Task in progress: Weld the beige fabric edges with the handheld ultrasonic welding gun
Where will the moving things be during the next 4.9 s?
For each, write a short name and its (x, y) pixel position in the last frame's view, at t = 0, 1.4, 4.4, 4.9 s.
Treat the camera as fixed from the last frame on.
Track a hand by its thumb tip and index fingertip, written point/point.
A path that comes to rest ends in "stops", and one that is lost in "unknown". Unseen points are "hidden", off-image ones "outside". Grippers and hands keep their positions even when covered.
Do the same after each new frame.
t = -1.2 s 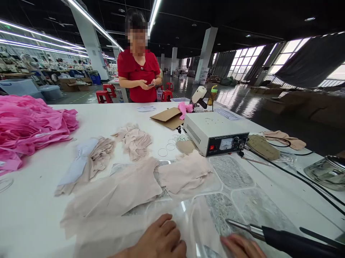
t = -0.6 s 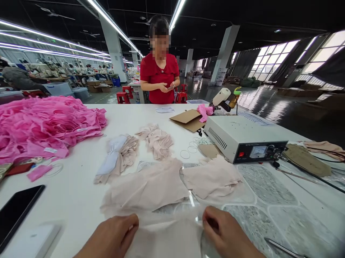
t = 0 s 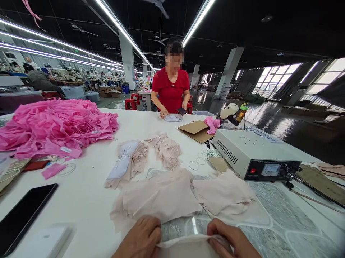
beige fabric piece: (183, 249) (229, 192) (228, 187) (228, 187)
left hand: (148, 241)/(154, 246) (216, 194)/(215, 189) outside/(258, 255) outside/(263, 251)

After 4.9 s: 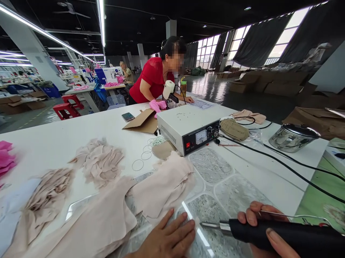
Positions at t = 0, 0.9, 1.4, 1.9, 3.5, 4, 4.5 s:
black handheld ultrasonic welding gun: hidden (285, 237) (292, 238) (290, 237) hidden hidden hidden
left hand: outside/(196, 232) (191, 214)/(195, 220) (191, 211)/(194, 218) (199, 216)/(203, 221) (192, 243)/(195, 241) (190, 226)/(193, 225) (190, 220)/(194, 225)

